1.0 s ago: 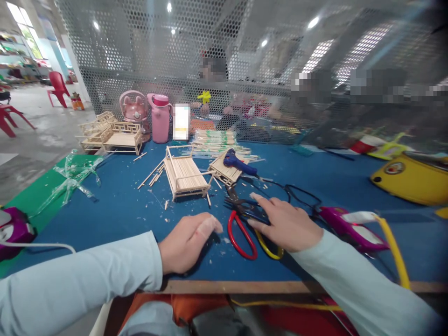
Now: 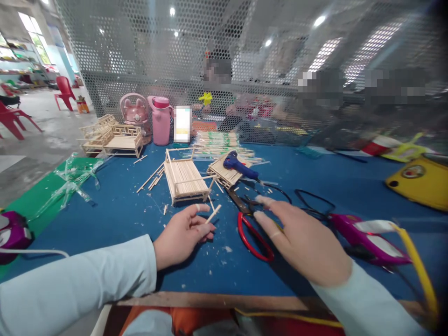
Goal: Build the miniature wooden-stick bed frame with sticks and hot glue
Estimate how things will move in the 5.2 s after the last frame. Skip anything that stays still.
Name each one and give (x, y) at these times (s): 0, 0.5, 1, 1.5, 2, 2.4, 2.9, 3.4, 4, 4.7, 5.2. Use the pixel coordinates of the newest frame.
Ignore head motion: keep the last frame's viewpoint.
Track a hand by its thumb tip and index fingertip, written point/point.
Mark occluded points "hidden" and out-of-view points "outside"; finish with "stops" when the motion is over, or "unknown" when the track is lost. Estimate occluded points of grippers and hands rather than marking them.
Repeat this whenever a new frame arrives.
short wooden stick: (213, 215) (191, 200) (189, 190) (191, 189) (193, 187) (197, 188) (199, 188) (198, 190) (197, 190) stops
left hand: (247, 226)/(242, 212) (208, 184)/(209, 193) (203, 191)/(204, 185) (211, 191)/(211, 193) (210, 189)/(210, 193) (209, 190)/(211, 193) (211, 192)/(211, 191) (211, 195)/(210, 194) (209, 191)/(210, 199) stops
right hand: (285, 210)/(281, 200) (244, 194)/(238, 195) (238, 188)/(238, 191) (236, 187)/(235, 188) (280, 234)/(278, 215) (247, 186)/(245, 186) (246, 186)/(241, 188) (246, 185)/(241, 187) (245, 187)/(241, 189) (245, 185)/(239, 187) (245, 184)/(239, 185)

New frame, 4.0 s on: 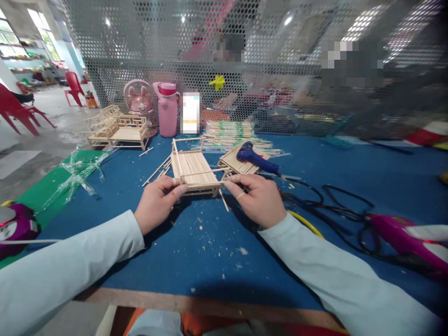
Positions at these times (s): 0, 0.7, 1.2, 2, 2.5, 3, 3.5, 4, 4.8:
blue-handled cutting pliers: (277, 199) (277, 199) (277, 199) (277, 199) (270, 197) (260, 202) (246, 209) (293, 195) (237, 227)
short wooden stick: (204, 185) (201, 184) (200, 184) (217, 213) (214, 216) (221, 223) (236, 267) (219, 221) (212, 217)
left hand: (217, 187)/(218, 195) (217, 186)/(218, 191) (216, 187)/(217, 194) (260, 214)/(254, 229) (257, 220)/(247, 236) (266, 228)/(266, 238) (288, 277)/(282, 292) (269, 225)/(266, 239) (261, 216)/(249, 237)
right hand: (258, 182)/(252, 184) (257, 180)/(251, 183) (257, 180)/(250, 180) (268, 212)/(260, 214) (305, 216)/(301, 210) unknown

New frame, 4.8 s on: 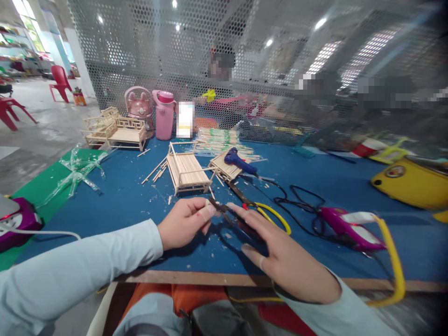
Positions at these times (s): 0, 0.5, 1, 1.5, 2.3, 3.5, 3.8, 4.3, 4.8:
blue-handled cutting pliers: (231, 217) (223, 214) (241, 206) (253, 203) hidden hidden hidden hidden hidden
short wooden stick: (211, 208) (207, 210) (207, 214) (215, 214) (196, 190) (198, 180) stops
left hand: (251, 205)/(241, 224) (249, 210)/(242, 225) (254, 219)/(235, 229) (241, 218)/(251, 215) (216, 176)/(216, 170) (216, 184)/(216, 185) (217, 183)/(218, 184) (216, 183)/(217, 184) (215, 181)/(215, 182)
right hand: (272, 240)/(256, 205) (271, 240)/(254, 208) (280, 238)/(255, 208) (281, 211)/(289, 196) (246, 185)/(237, 188) (240, 185)/(232, 180) (264, 177)/(260, 167) (242, 178)/(239, 177) (241, 177)/(237, 179)

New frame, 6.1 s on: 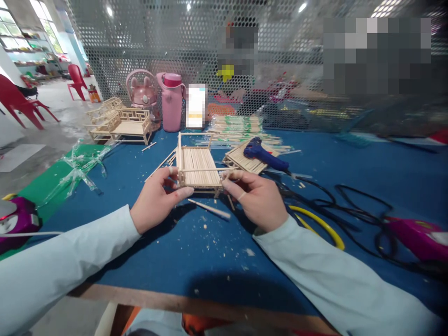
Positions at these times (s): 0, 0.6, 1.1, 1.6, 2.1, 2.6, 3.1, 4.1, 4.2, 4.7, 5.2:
blue-handled cutting pliers: (283, 199) (283, 199) (283, 199) (283, 199) (283, 199) (283, 199) (283, 199) (283, 199) (283, 199) (283, 199) (275, 193)
short wooden stick: (209, 209) (196, 225) (199, 226) (203, 228) (209, 186) (207, 184) (204, 183) (205, 182) (206, 188) (209, 206) (204, 200)
left hand: (222, 189)/(217, 180) (218, 187)/(218, 185) (218, 188)/(218, 185) (217, 189)/(219, 185) (220, 192)/(221, 183) (220, 186)/(221, 182) (217, 181)/(218, 183) (218, 181)/(213, 176) (212, 182)/(200, 173) (244, 208)/(239, 222) (244, 198)/(242, 214)
right hand: (253, 182)/(251, 179) (239, 226)/(243, 231) (249, 219)/(246, 226) (254, 216)/(256, 226) (264, 187)/(259, 188) (261, 187)/(257, 184) (257, 186)/(255, 184) (260, 184)/(257, 187) (261, 188)/(259, 194) (258, 209)/(251, 215) (301, 202)/(312, 207)

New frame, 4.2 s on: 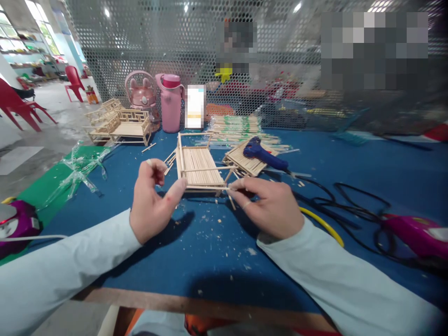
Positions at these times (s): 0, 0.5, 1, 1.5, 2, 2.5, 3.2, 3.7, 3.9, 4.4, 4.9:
blue-handled cutting pliers: (288, 203) (288, 203) (275, 193) (315, 178) (246, 201) (244, 213) (236, 219) (234, 220) (232, 222) (257, 211) (269, 197)
short wooden stick: (206, 189) (210, 207) (205, 201) (209, 210) (209, 204) (208, 198) (209, 205) (209, 209) (205, 216) (210, 227) (212, 206)
left hand: (213, 183)/(201, 174) (246, 208)/(241, 222) (246, 198)/(243, 214) (251, 206)/(253, 223) (291, 278)/(273, 297) (247, 198)/(252, 209) (255, 209)/(250, 228) (257, 213)/(253, 231) (262, 222)/(250, 235) (269, 233)/(238, 243) (245, 216)/(258, 215)
right hand: (262, 188)/(260, 194) (259, 209)/(253, 215) (301, 202)/(312, 207) (385, 209)/(382, 222) (299, 255)/(271, 209) (287, 243)/(278, 201) (290, 249)/(272, 205) (297, 254)/(268, 207) (295, 254)/(264, 206) (309, 256)/(276, 209) (305, 211)/(313, 185)

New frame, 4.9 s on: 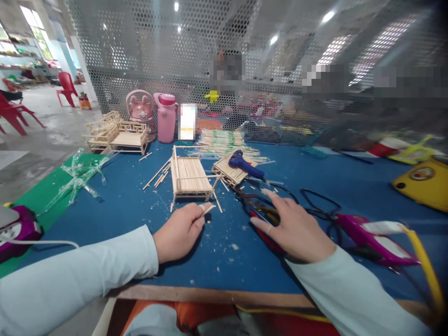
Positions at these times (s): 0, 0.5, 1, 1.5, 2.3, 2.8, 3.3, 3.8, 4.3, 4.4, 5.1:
blue-handled cutting pliers: (256, 203) (264, 205) (275, 209) stops
short wooden stick: (207, 210) (198, 210) (197, 189) (197, 187) (200, 185) (199, 185) (198, 185) (198, 188) stops
left hand: (236, 217)/(247, 217) (236, 212)/(238, 190) (199, 181)/(204, 179) (214, 189)/(214, 191) stops
right hand: (285, 214)/(291, 191) (243, 209)/(239, 211) (244, 190)/(238, 188) (240, 188)/(235, 186) (245, 186)/(242, 183) (242, 187)/(241, 186) stops

